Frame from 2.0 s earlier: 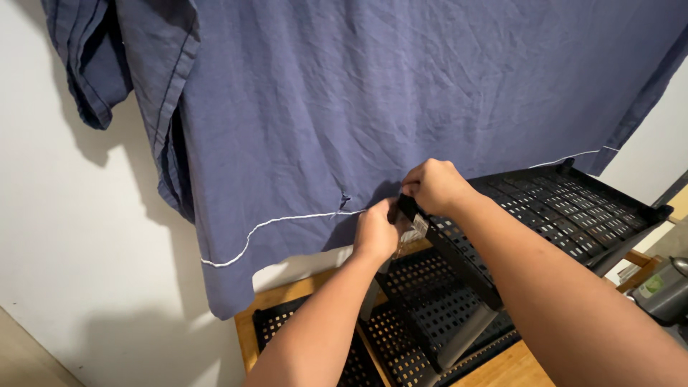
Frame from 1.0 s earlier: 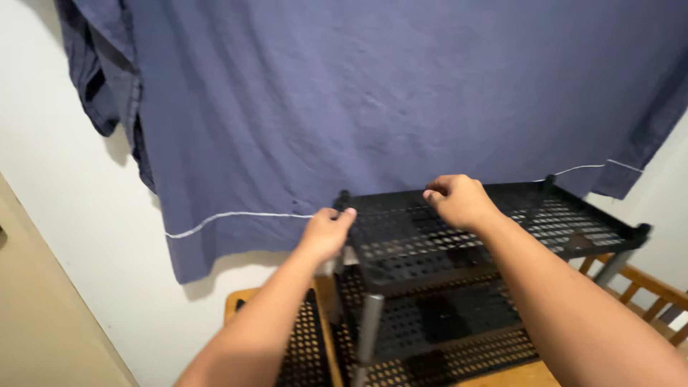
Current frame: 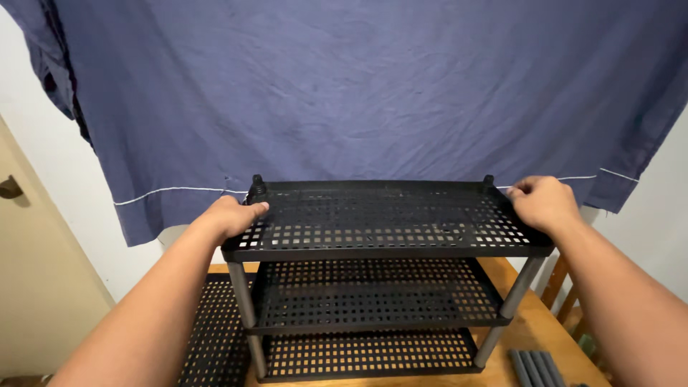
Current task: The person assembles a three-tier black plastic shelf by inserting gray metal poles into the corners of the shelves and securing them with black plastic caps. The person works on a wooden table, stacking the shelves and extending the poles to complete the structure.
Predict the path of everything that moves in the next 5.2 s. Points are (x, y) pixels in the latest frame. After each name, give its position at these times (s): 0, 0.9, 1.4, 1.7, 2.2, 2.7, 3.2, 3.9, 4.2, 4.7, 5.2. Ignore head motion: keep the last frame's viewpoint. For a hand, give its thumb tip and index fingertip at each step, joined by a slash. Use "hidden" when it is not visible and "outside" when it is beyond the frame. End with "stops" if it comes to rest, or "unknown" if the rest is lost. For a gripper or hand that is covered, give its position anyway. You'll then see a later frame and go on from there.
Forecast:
black perforated plastic shelf tray: (382, 219) (374, 216) (378, 218) (377, 218) (377, 219) (379, 236) (372, 235) (368, 241) (371, 242) (378, 216) (370, 212)
left hand: (265, 206)/(239, 218) (236, 212)/(242, 227) (241, 212)/(231, 231) (242, 212)/(233, 232) (250, 177)/(240, 187) (260, 157)/(257, 180) (256, 167)/(261, 184) (252, 173)/(253, 189) (255, 162)/(250, 187) (256, 180)/(248, 209) (241, 189)/(231, 213)
right hand: (512, 191)/(516, 189) (516, 213)/(512, 229) (521, 217)/(514, 229) (519, 216)/(515, 231) (511, 185)/(510, 200) (487, 157)/(496, 178) (476, 170)/(474, 187) (480, 176)/(477, 188) (474, 170)/(471, 189) (510, 179)/(509, 205) (505, 199)/(500, 222)

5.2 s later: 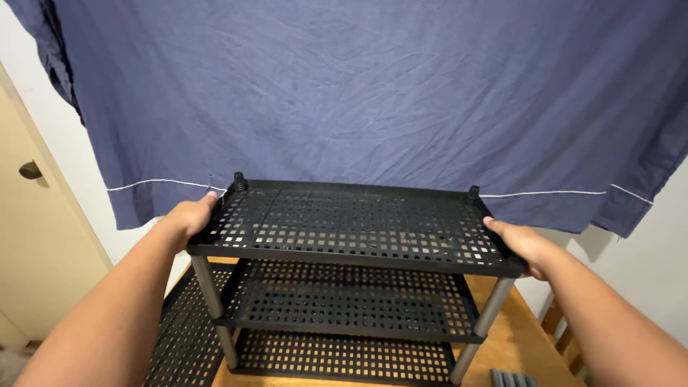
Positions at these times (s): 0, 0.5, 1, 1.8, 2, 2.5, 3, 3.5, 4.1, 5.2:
gray shelf pole: (497, 378) (497, 378) (497, 378) (497, 378) (497, 378) (497, 378) (497, 378) (497, 378) (497, 378) outside
left hand: (213, 193)/(206, 216) (218, 203)/(204, 221) (226, 202)/(205, 211) (329, 278)/(323, 255) (332, 280)/(326, 257) (337, 280)/(327, 252) (480, 315)/(466, 262) outside/(648, 340) outside outside
right hand: (488, 219)/(482, 244) (492, 233)/(490, 247) (504, 216)/(519, 234) (423, 315)/(433, 260) (426, 318)/(438, 261) (431, 316)/(439, 258) (543, 334)/(585, 287) outside outside outside

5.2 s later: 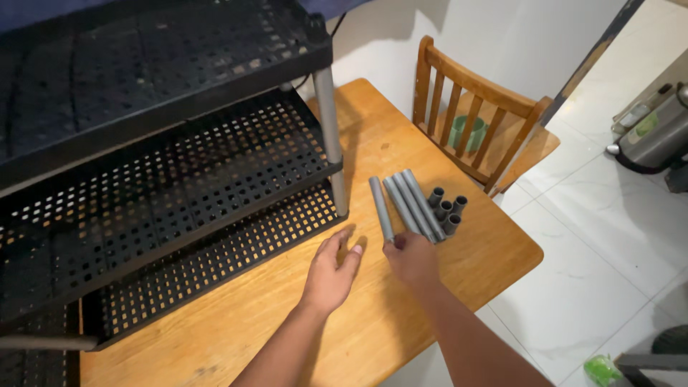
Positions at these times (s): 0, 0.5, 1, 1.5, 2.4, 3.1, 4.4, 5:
gray shelf pole: (382, 211) (414, 139) (429, 54) (362, 19) outside outside outside outside
left hand: (357, 249)/(349, 229) (355, 173)/(340, 141) (320, 68)/(315, 31) (226, 29)/(253, 69) outside outside (325, 4)/outside (331, 12)/(305, 8)
right hand: (386, 242)/(394, 246) (478, 161)/(468, 154) (531, 53)/(502, 52) (441, 15)/outside outside outside outside outside

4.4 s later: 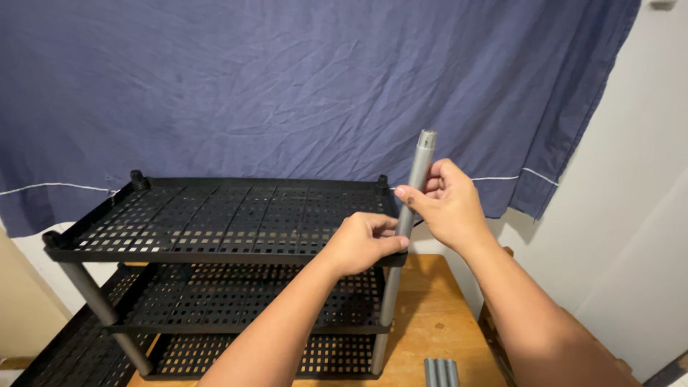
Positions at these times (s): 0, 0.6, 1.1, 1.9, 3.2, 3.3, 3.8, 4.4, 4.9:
left hand: (405, 243)/(400, 229) (407, 246)/(395, 235) (403, 244)/(402, 231) (407, 244)/(401, 233) (408, 248)/(405, 237) (406, 248)/(404, 237) (408, 247)/(412, 241) (415, 232)/(409, 219) (410, 231)/(416, 219)
right hand: (399, 189)/(414, 181) (412, 185)/(408, 164) (403, 187)/(416, 180) (398, 138)/(403, 152) (404, 140)/(400, 159) (407, 136)/(405, 157) (401, 127)/(399, 151) (407, 121)/(402, 146) (415, 110)/(406, 138)

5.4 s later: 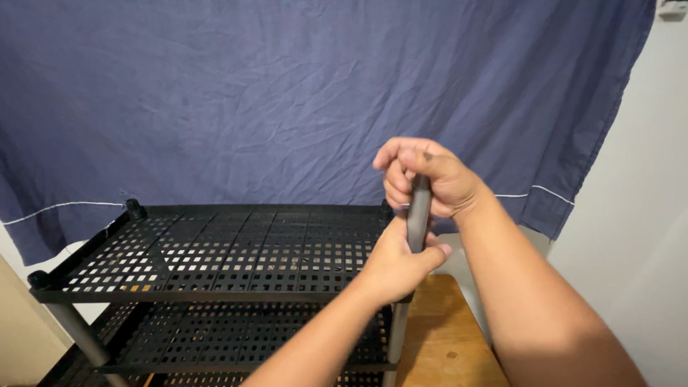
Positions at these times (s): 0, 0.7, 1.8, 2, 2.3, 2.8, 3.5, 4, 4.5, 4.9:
gray shelf pole: (418, 219) (417, 222) (427, 218) (425, 219) (426, 217) (426, 225) (426, 220) stops
left hand: (447, 246)/(429, 228) (445, 248)/(438, 247) (454, 246)/(449, 241) (456, 243)/(450, 238) (455, 243)/(434, 211) (450, 249)/(448, 243) (343, 295)/(334, 237) (340, 299)/(334, 237) stops
right hand: (403, 152)/(384, 167) (417, 129)/(406, 157) (426, 129)/(415, 155) (418, 132)/(413, 155) (416, 192)/(402, 181) (407, 161)/(402, 175) (417, 200)/(396, 181) (410, 166)/(408, 175) (400, 181)/(394, 167) (410, 162)/(399, 173)

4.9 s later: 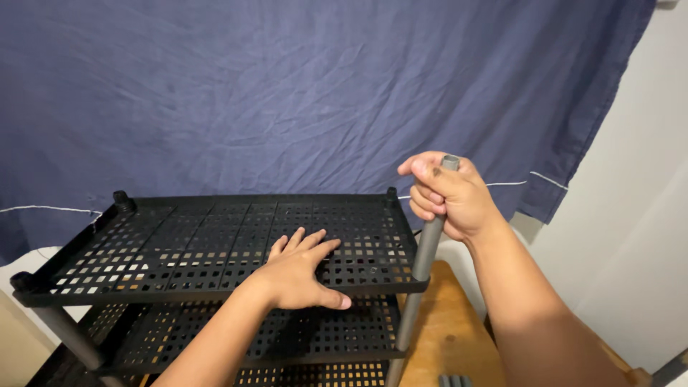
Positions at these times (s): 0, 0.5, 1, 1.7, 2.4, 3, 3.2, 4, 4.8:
gray shelf pole: (444, 382) (444, 382) (444, 382) (444, 382) (444, 382) (444, 382) (444, 382) outside outside
right hand: (419, 162)/(406, 174) (417, 145)/(416, 152) (409, 167)/(414, 156) (514, 203)/(494, 186) (662, 239)/(622, 214) outside outside/(674, 269) outside outside

